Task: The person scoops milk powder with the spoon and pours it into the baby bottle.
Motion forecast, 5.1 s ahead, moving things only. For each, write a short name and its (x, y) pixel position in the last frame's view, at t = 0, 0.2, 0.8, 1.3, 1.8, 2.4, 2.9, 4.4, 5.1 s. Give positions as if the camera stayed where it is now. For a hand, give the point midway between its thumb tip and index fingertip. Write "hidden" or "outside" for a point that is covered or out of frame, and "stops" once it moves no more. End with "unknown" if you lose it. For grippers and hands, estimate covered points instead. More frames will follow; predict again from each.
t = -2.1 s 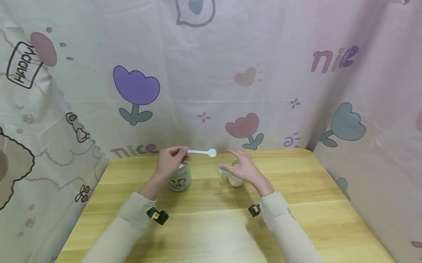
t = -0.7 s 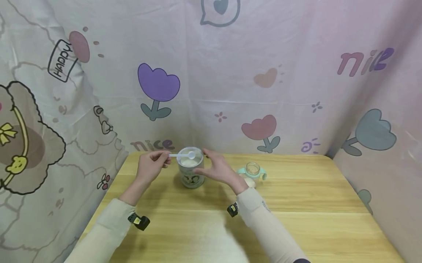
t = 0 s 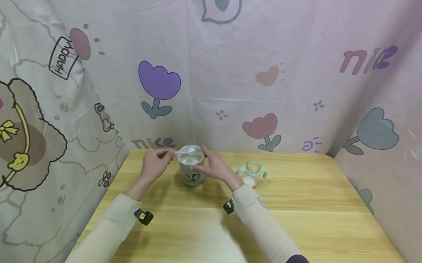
white plastic measuring spoon: (185, 152) (185, 152) (188, 155) (187, 159) (187, 161) (187, 161) (186, 161) (186, 155) (189, 150)
left hand: (168, 151) (169, 151) (176, 155) (177, 155) (178, 156) (179, 157) (179, 157) (168, 151) (169, 145)

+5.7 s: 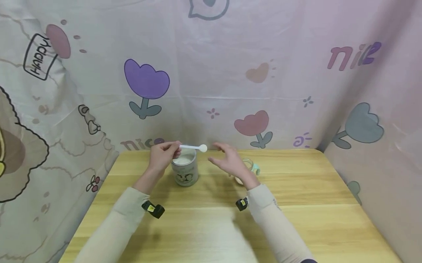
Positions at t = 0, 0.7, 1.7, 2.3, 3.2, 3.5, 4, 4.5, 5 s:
white plastic measuring spoon: (194, 148) (210, 149) (233, 151) (238, 155) (240, 158) stops
left hand: (174, 144) (191, 144) (216, 147) (222, 151) (223, 155) (224, 156) (224, 157) stops
right hand: (207, 152) (224, 153) (239, 159) (242, 165) stops

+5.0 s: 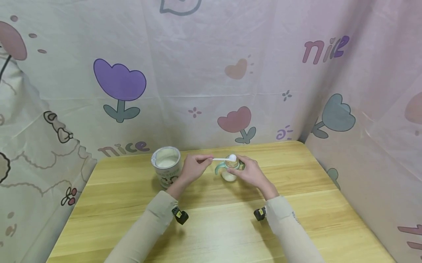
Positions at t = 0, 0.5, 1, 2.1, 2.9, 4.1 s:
white plastic measuring spoon: (225, 159) (225, 160) (225, 159) (225, 157) (221, 153) (190, 147)
left hand: (209, 159) (209, 159) (209, 159) (207, 157) (202, 151) (168, 146)
right hand: (227, 163) (227, 163) (227, 163) (227, 163) (225, 161) (200, 153)

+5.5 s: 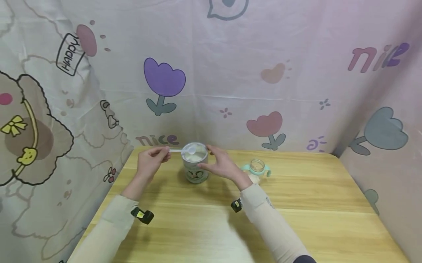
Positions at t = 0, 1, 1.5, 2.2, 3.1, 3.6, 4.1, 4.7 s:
white plastic measuring spoon: (183, 150) (189, 151) (191, 153) (191, 158) (191, 160) (190, 160) (190, 157) (190, 154)
left hand: (162, 149) (175, 150) (181, 151) (183, 153) (184, 156) (183, 154) (177, 149) (172, 150)

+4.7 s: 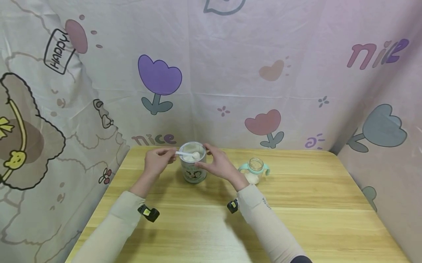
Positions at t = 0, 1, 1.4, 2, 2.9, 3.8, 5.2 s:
white plastic measuring spoon: (188, 154) (193, 147) (201, 146) (214, 144) (237, 148) (247, 154) (249, 158)
left hand: (169, 150) (171, 143) (180, 142) (193, 140) (218, 142) (229, 147) (233, 154)
right hand: (193, 155) (202, 152) (212, 150) (227, 150) (247, 154) (251, 163) (251, 165)

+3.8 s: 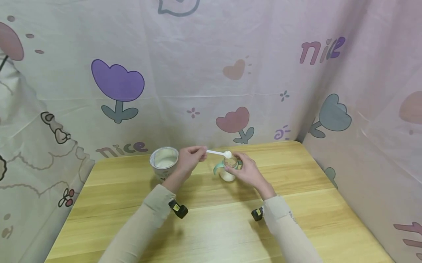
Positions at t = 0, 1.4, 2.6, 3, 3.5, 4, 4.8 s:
white plastic measuring spoon: (220, 153) (222, 157) (224, 159) (224, 159) (224, 158) (222, 156) (213, 147)
left hand: (202, 149) (206, 155) (207, 158) (207, 158) (207, 157) (204, 154) (193, 146)

